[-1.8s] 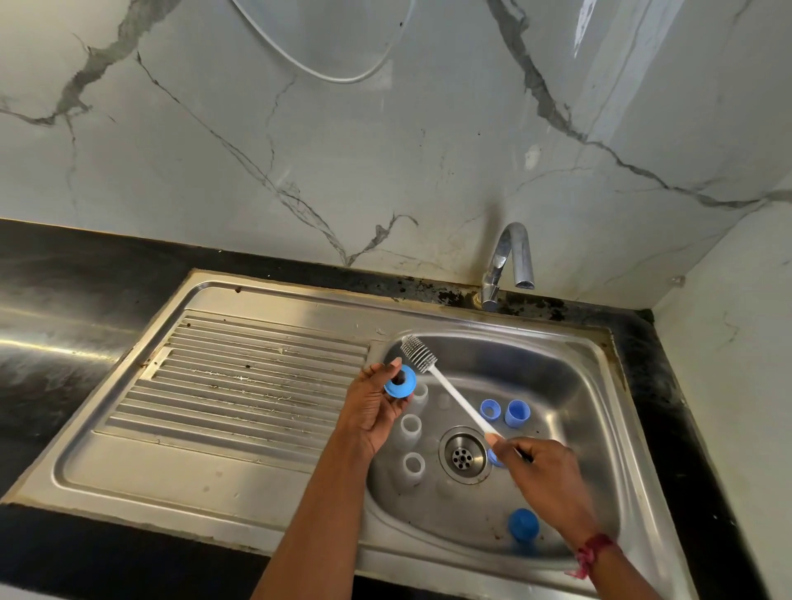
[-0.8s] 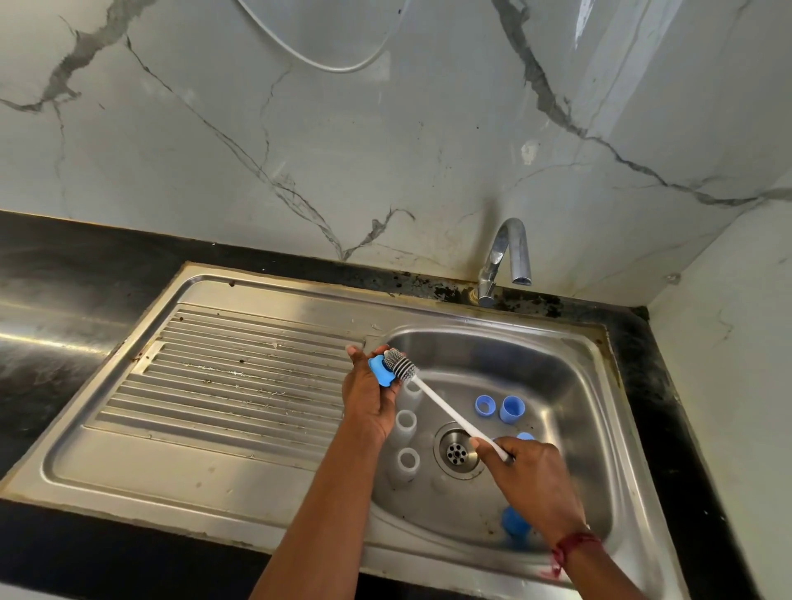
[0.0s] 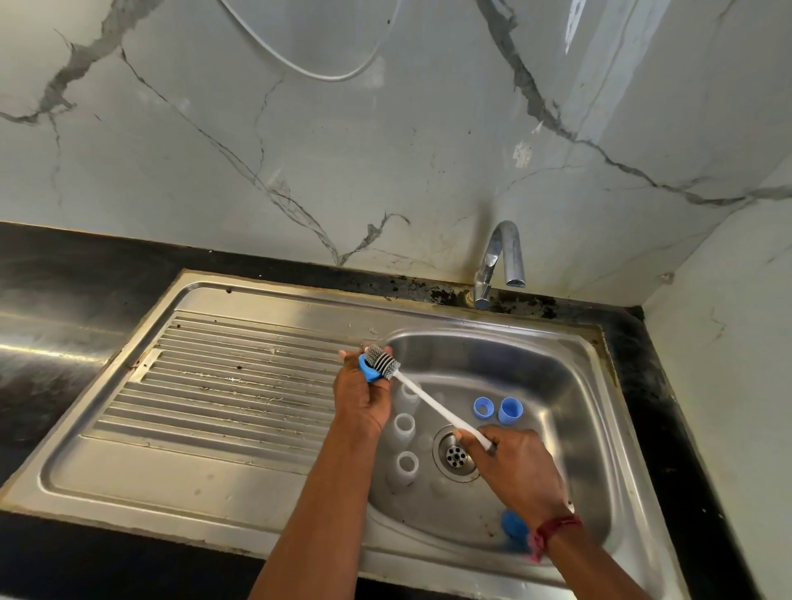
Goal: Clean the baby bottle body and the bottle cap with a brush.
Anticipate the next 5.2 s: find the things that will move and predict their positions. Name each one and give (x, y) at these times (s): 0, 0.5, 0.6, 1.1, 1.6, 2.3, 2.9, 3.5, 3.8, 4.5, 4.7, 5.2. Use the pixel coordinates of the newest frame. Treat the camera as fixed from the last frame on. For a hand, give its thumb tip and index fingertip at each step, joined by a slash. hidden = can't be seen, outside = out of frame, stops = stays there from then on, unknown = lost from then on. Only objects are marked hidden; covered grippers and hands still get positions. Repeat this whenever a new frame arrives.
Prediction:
white and grey bottle brush: (464, 426) (450, 427) (450, 423) (449, 425) (450, 432) (467, 427) (477, 468) (518, 428) (529, 428) (519, 401) (514, 397) (512, 398)
turquoise bottle collar ring: (370, 367) (365, 377) (372, 375) (371, 369) (350, 361) (372, 365) (387, 397) (424, 434) (455, 444) (489, 481) (485, 484) (484, 484)
left hand: (363, 348)/(376, 347) (359, 351)/(369, 345) (364, 352)/(377, 345) (355, 347)/(379, 340) (336, 345)/(356, 337) (362, 346)/(378, 346) (372, 380)/(396, 377) (446, 438)/(435, 424) (484, 468)/(463, 441) (492, 477)/(483, 458) (485, 478)/(477, 466) (479, 476)/(478, 465)
right hand: (460, 428)/(478, 459) (450, 430)/(469, 455) (448, 426)/(468, 452) (450, 429)/(460, 447) (452, 438)/(469, 465) (466, 431)/(480, 464) (478, 480)/(504, 527) (519, 437)/(534, 485) (531, 434)/(550, 478) (521, 406)/(541, 436) (515, 402)/(534, 430) (512, 402)/(537, 429)

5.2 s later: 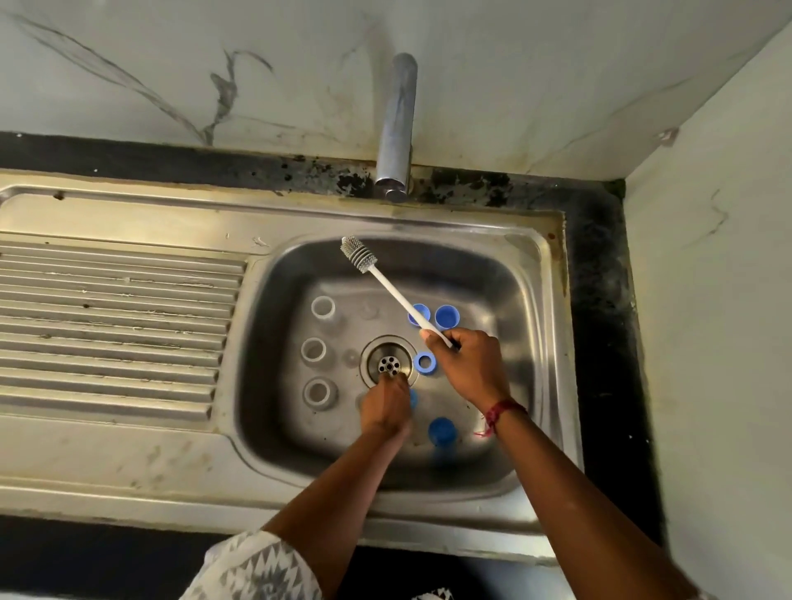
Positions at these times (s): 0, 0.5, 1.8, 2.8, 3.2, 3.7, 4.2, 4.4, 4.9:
white and grey bottle brush: (426, 325) (434, 342) (371, 388) (334, 383) (342, 392) (324, 378) (315, 381) (307, 388) (311, 378)
blue dome bottle cap: (442, 432) (447, 433) (218, 344) (226, 317) (225, 323) (184, 302) (189, 301) (194, 305) (183, 290)
left hand: (400, 397)/(402, 383) (434, 442)/(442, 414) (194, 341)/(224, 338) (192, 304)/(210, 301) (200, 304)/(221, 313) (148, 285)/(173, 286) (166, 289)/(177, 283) (170, 292)/(180, 287) (131, 268)/(166, 261)
right hand: (426, 330)/(451, 363) (434, 344)/(450, 380) (378, 393)/(403, 419) (334, 399)/(373, 394) (339, 407)/(371, 405) (314, 395)/(361, 412) (307, 388)/(355, 425) (309, 394)/(361, 430) (310, 392)/(362, 428)

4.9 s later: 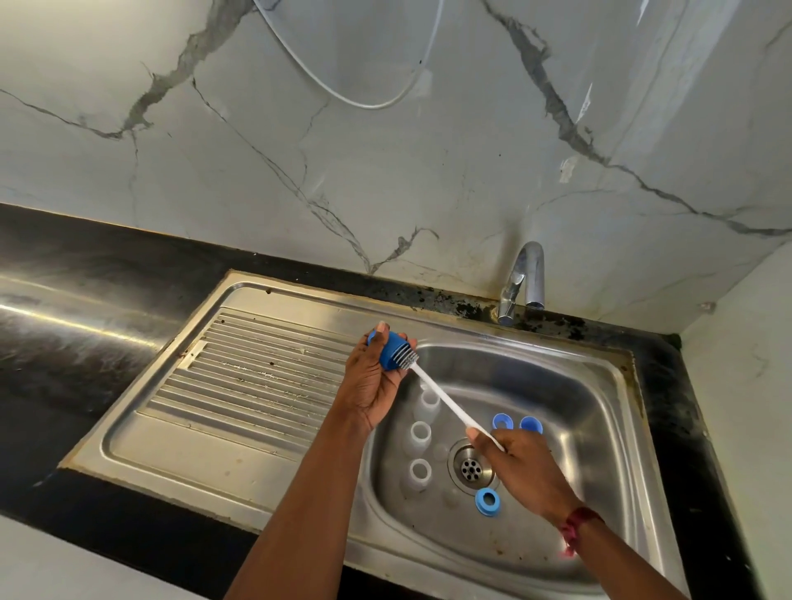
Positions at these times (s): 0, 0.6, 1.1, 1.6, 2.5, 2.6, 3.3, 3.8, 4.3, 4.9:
white and grey bottle brush: (469, 422) (509, 414) (499, 406) (503, 410) (495, 399) (494, 407) (483, 408) (485, 420) (493, 425) (491, 429)
blue dome bottle cap: (391, 350) (407, 363) (413, 365) (403, 358) (410, 348) (401, 343) (414, 343) (418, 348) (403, 342) (401, 338)
left hand: (392, 327)/(391, 330) (417, 374)/(396, 353) (424, 383)/(402, 348) (418, 375)/(394, 342) (420, 353)/(405, 335) (410, 346)/(397, 330) (421, 348)/(410, 332) (429, 354)/(413, 337) (413, 345)/(396, 332) (410, 339)/(392, 328)
right hand: (472, 429)/(502, 469) (516, 428)/(549, 465) (500, 417)/(535, 451) (505, 419)/(537, 453) (497, 407)/(519, 440) (495, 414)/(529, 450) (484, 411)/(512, 452) (487, 424)/(512, 464) (491, 429)/(513, 474) (492, 433)/(519, 472)

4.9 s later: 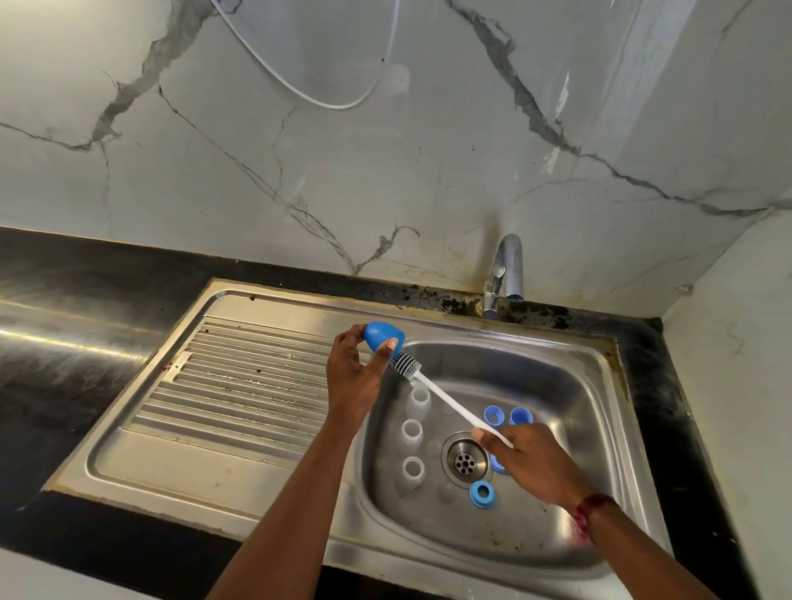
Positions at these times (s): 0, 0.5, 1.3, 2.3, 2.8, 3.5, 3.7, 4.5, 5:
white and grey bottle brush: (478, 423) (467, 429) (441, 428) (432, 422) (429, 422) (455, 428) (482, 406) (493, 406) (491, 408)
blue dome bottle cap: (384, 338) (395, 344) (379, 328) (393, 323) (398, 323) (365, 337) (368, 346) (385, 362) (384, 358)
left hand: (393, 339)/(375, 328) (406, 345)/(388, 336) (385, 325)/(366, 330) (390, 318)/(389, 333) (394, 320)/(391, 332) (371, 336)/(359, 336) (374, 350)/(358, 340) (401, 373)/(376, 348) (394, 378)/(379, 346)
right hand: (479, 428)/(508, 464) (468, 434)/(503, 468) (444, 438)/(466, 470) (430, 426)/(448, 466) (428, 428)/(445, 470) (455, 434)/(490, 471) (485, 412)/(516, 453) (502, 413)/(533, 438) (500, 413)/(538, 449)

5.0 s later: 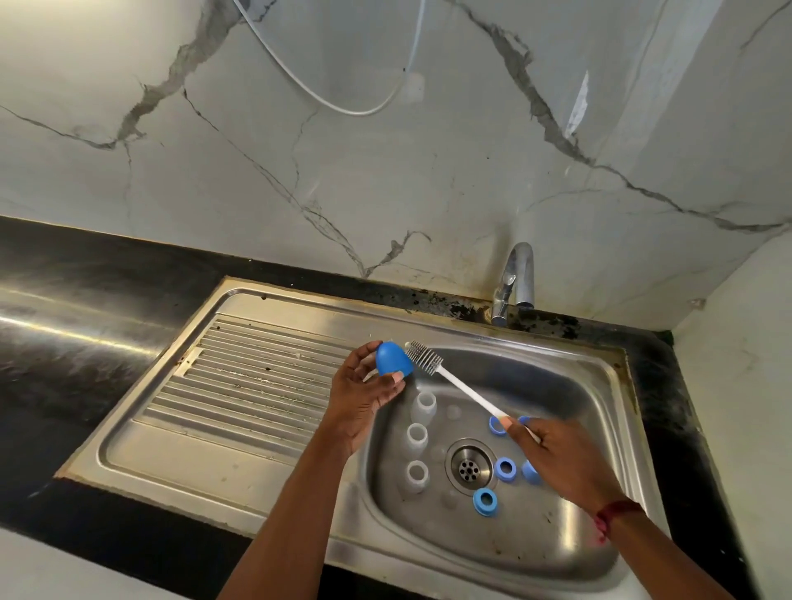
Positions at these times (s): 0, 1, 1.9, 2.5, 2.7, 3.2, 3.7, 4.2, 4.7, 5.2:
white and grey bottle brush: (499, 414) (496, 413) (500, 418) (516, 444) (539, 461) (566, 481) (583, 471) (590, 464) (594, 455) (654, 484)
blue dome bottle cap: (394, 360) (398, 365) (400, 357) (434, 391) (453, 421) (507, 491) (523, 502) (535, 510) (536, 518) (534, 519)
left hand: (403, 380)/(389, 348) (385, 355)/(396, 356) (385, 351)/(395, 351) (421, 380)/(428, 379) (447, 413)/(443, 408) (527, 485)/(492, 482) (539, 499)/(514, 495) (549, 515)/(529, 498) (542, 531)/(532, 495) (551, 477)/(543, 462)
right hand: (507, 419)/(544, 457) (506, 417)/(540, 461) (509, 423)/(534, 471) (522, 448)/(544, 499) (543, 465)/(549, 514) (571, 499)/(558, 513) (584, 478)/(570, 488) (590, 468)/(579, 478) (595, 460)/(584, 472) (651, 493)/(645, 505)

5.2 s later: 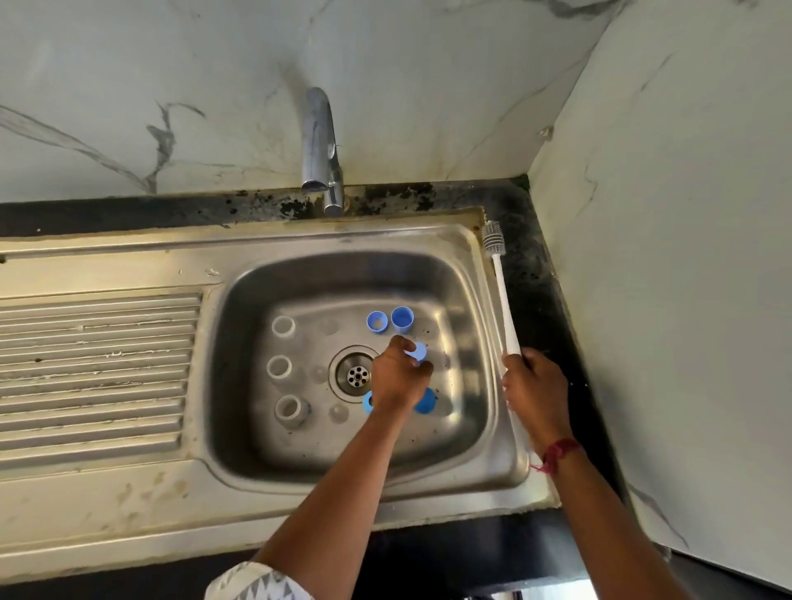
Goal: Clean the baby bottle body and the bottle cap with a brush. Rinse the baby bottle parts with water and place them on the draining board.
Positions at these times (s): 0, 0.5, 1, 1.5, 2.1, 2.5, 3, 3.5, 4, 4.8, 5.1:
white and grey bottle brush: (512, 344) (553, 344) (560, 343) (564, 330) stops
clear baby bottle body: (285, 329) (285, 329) (285, 329) (285, 329) (285, 329) (285, 329) (283, 331) (303, 289) (348, 268) (321, 261) (293, 265)
left hand: (421, 367)/(413, 354) (454, 351)/(451, 337) (425, 353)/(425, 341) (355, 377)/(345, 373) (245, 382)/(237, 367) (251, 358)/(243, 341) (254, 359)/(257, 338) (250, 269)/(243, 259) (315, 210)/(316, 221) (340, 285)/(316, 256) (315, 274)/(286, 256)
right hand: (508, 357)/(502, 372) (551, 360)/(555, 358) (556, 363)/(563, 357) (514, 353)/(526, 335) (326, 356)/(323, 331) (311, 332)/(289, 300) (292, 344)/(276, 314) (304, 304)/(313, 271) (336, 277)/(348, 248) (318, 275)/(328, 241) (342, 225)/(351, 198)

